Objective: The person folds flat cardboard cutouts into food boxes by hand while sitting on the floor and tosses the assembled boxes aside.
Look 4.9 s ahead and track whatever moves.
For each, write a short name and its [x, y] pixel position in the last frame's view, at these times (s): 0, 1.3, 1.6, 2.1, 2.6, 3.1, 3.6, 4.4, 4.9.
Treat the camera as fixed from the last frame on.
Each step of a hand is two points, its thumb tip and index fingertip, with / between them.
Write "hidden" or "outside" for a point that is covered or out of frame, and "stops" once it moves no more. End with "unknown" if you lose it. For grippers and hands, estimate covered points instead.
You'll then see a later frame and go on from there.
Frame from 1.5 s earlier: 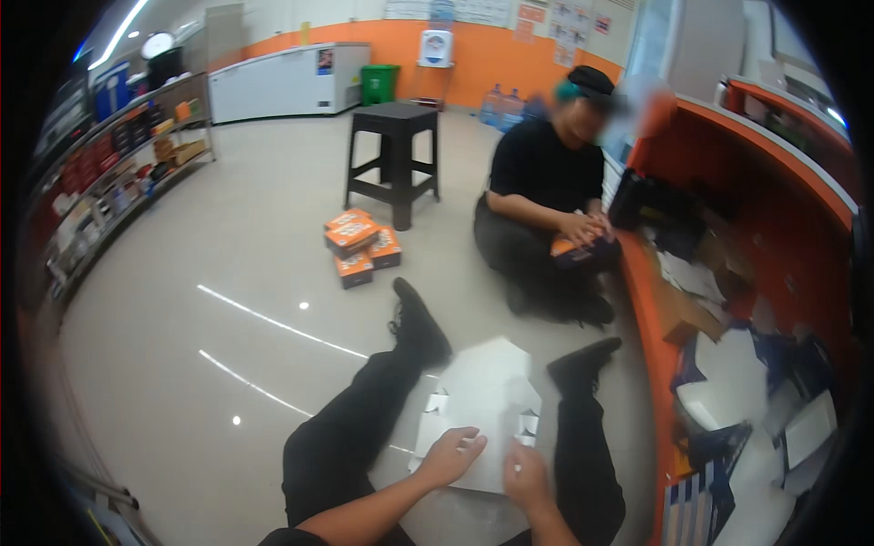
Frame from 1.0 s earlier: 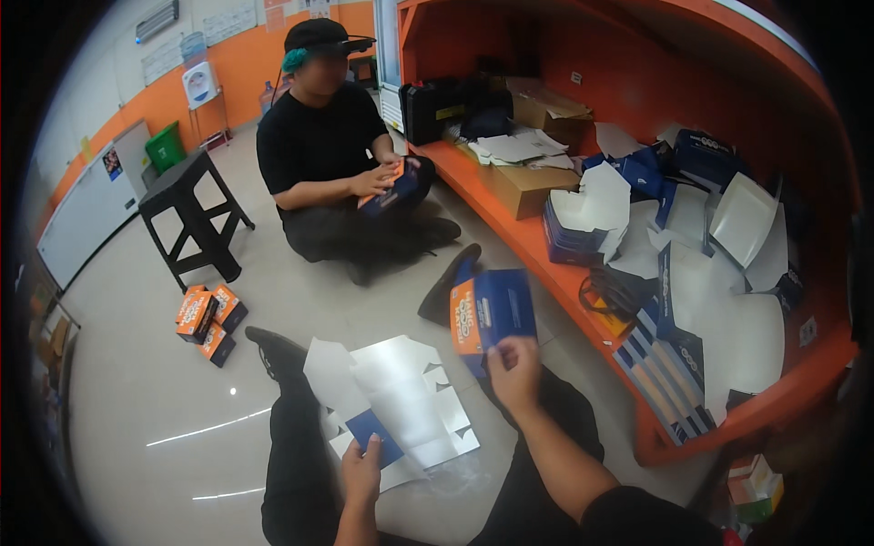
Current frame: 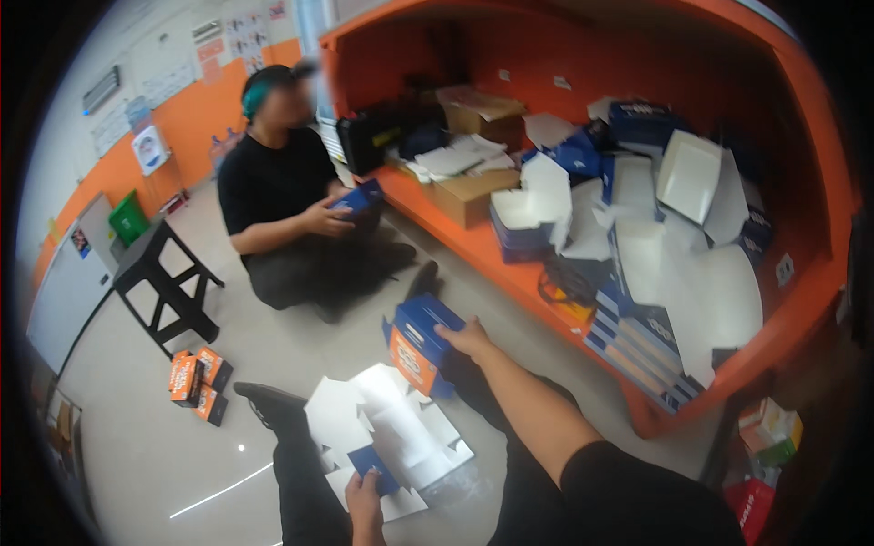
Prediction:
orange and navy food box: [425, 343] [441, 102] stops
navy and white cardboard food box: [352, 440] [333, 457] [354, 450] [342, 450] [340, 449] [340, 454] [385, 447] [371, 464] [370, 463]
left hand: [372, 466]/[377, 465] [350, 466]/[342, 448] [371, 461]/[373, 446] [390, 462]/[393, 449] [383, 462]/[386, 445] [393, 464]/[393, 445] [407, 485]/[412, 475] [395, 464]/[399, 458] [406, 468]/[405, 462]
right hand: [435, 325]/[471, 313] [406, 478]/[383, 456] [407, 479]/[392, 467] [397, 473]/[394, 457] [403, 479]/[394, 464] [395, 463]/[389, 449] [436, 379]/[434, 388] [406, 456]/[399, 445] [408, 469]/[400, 461]

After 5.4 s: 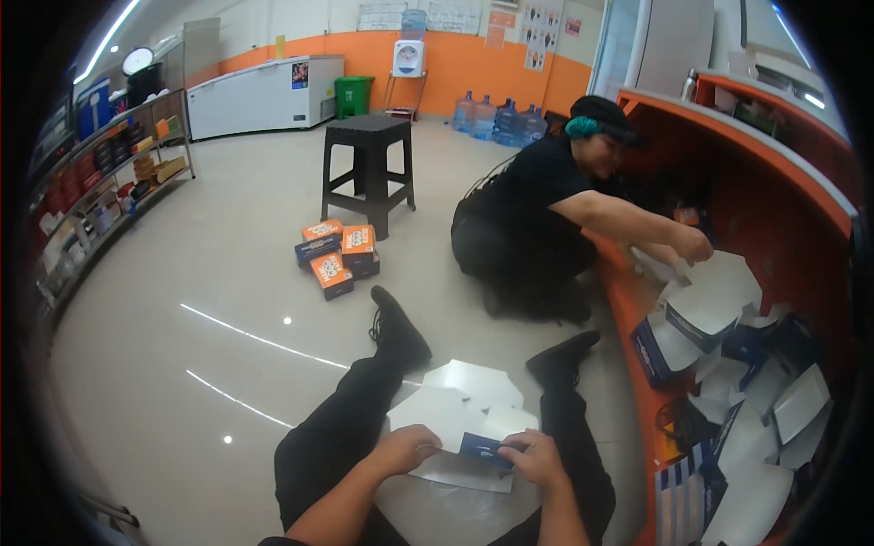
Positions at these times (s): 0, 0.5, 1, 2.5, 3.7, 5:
navy and white cardboard food box: [460, 437] [455, 430] [467, 432] [472, 425] [472, 434] [491, 454]
left hand: [436, 450]/[437, 443] [448, 461]/[443, 453] [455, 468]/[459, 453] [450, 459]/[449, 450] [458, 467]/[465, 445] [482, 491]/[493, 481]
right hand: [501, 447]/[503, 442] [473, 467]/[475, 461] [468, 470]/[466, 458] [517, 427]/[524, 406] [482, 448]/[491, 438] [507, 480]/[512, 460]

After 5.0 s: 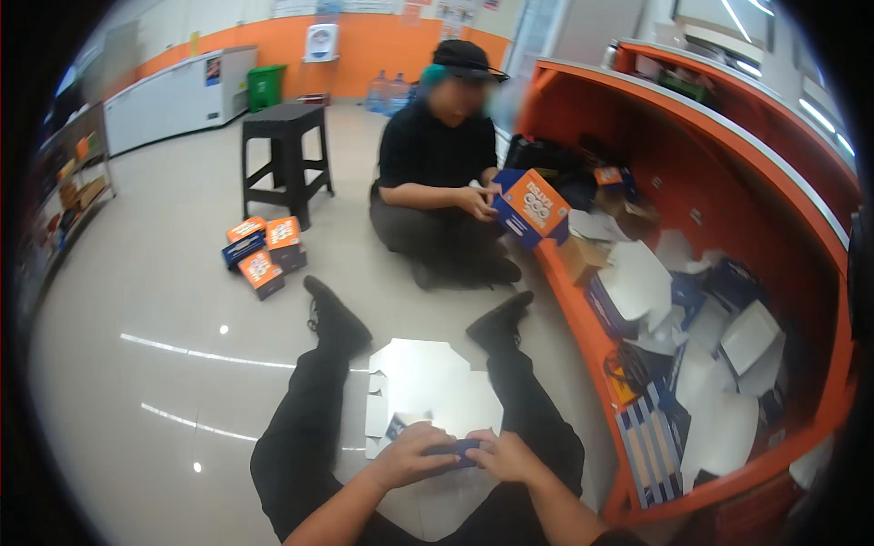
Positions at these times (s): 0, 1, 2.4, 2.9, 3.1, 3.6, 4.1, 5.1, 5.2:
navy and white cardboard food box: [448, 426] hidden [531, 351] [614, 240] [590, 233] stops
navy and white cardboard food box: [417, 375] [415, 403] [420, 405] [420, 405] [420, 405] [421, 403] [414, 404] stops
left hand: [450, 463]/[458, 451] [400, 446]/[365, 419] [385, 439]/[359, 415] [387, 441]/[361, 417] [388, 441]/[361, 416] [397, 444]/[365, 420] [385, 438]/[359, 413] [405, 454]/[391, 426] [403, 445]/[386, 416]
right hand: [470, 448]/[469, 428] [440, 439]/[457, 428] [538, 369]/[560, 353] [652, 245]/[656, 237] [659, 271]/[676, 271] [456, 428]/[471, 415] [462, 426]/[467, 416] [425, 437]/[435, 416] [431, 433]/[439, 415]

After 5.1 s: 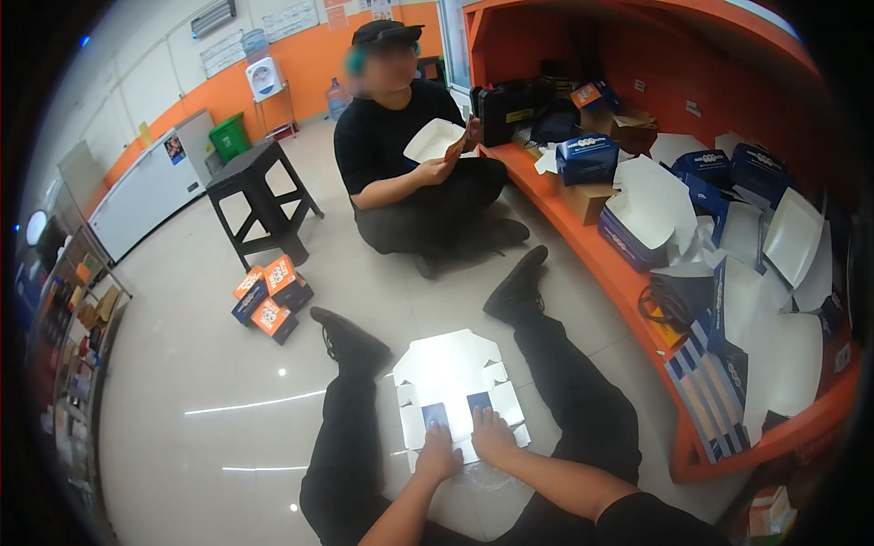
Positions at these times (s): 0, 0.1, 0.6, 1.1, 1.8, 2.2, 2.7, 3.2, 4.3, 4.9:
navy and white cardboard food box: [456, 396] [456, 395] [455, 395] [430, 366] [405, 418] [409, 414] [430, 414] [447, 420] [453, 420] [458, 403]
left hand: [459, 449]/[439, 425] [455, 441]/[431, 417] [416, 432]/[409, 429] [432, 406]/[407, 394] [402, 429]/[407, 412] [433, 438]/[428, 418] [467, 482]/[473, 437] [456, 435]/[458, 432] [443, 443]/[438, 430] [454, 442]/[460, 439]
right hand: [475, 427]/[480, 404] [480, 422]/[484, 401] [499, 403]/[509, 392] [467, 398]/[470, 381] [459, 464]/[437, 459] [455, 454]/[442, 443] [498, 385]/[493, 375] [475, 418]/[479, 400] [492, 414]/[491, 407] [472, 445]/[467, 436]

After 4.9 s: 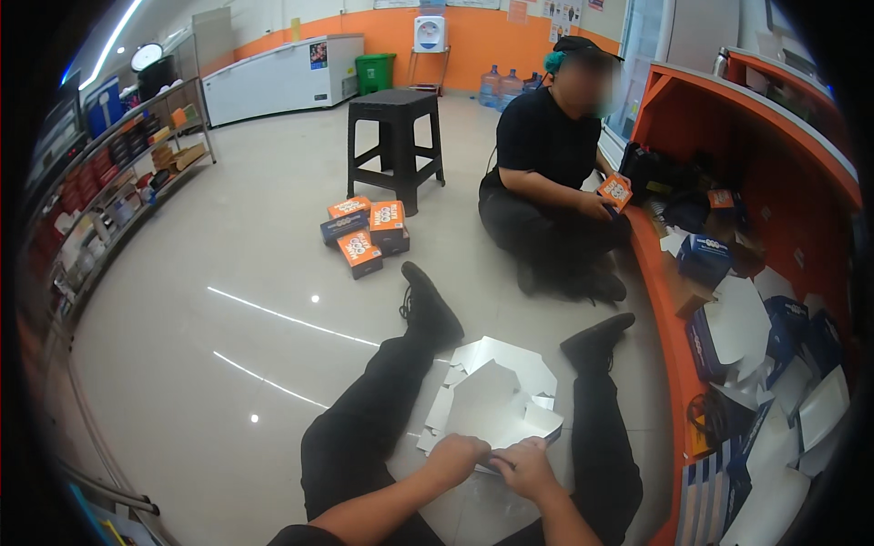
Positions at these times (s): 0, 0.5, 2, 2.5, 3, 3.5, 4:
navy and white cardboard food box: [498, 416] [492, 408] [499, 417] [482, 387] [493, 403] [493, 416] [507, 414]
left hand: [477, 449]/[483, 449] [475, 445]/[478, 405] [487, 453]/[496, 432] [458, 423]/[448, 399] [462, 444]/[457, 428] [486, 447]/[483, 404] [490, 460]/[498, 436]
right hand: [493, 460]/[493, 450] [516, 439]/[521, 423] [506, 452]/[504, 452] [593, 414]/[598, 404] [561, 411]/[557, 399] [531, 425]/[538, 414] [518, 440]/[524, 428]

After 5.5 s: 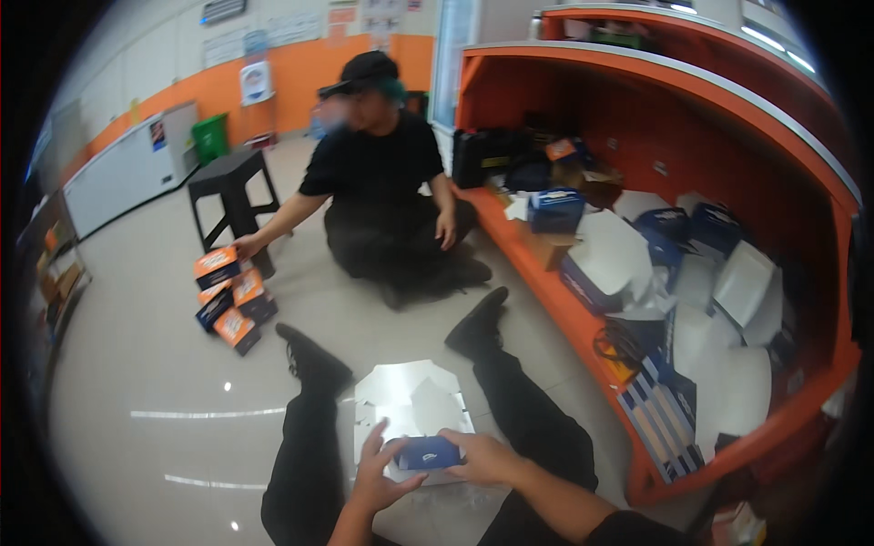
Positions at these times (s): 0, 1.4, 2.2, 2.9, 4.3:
navy and white cardboard food box: [430, 430] [704, 191] stops
flat white and navy box cutout: [399, 396] [414, 420] [414, 422] [367, 403] [376, 433]
left hand: [423, 474]/[408, 439] [390, 461]/[358, 443] [421, 469]/[398, 453] [386, 434]/[396, 431] [418, 463]/[420, 446]
right hand: [443, 471]/[438, 434] [455, 448]/[469, 428] [436, 456]/[438, 443] [429, 479]/[420, 440] [430, 474]/[421, 456]

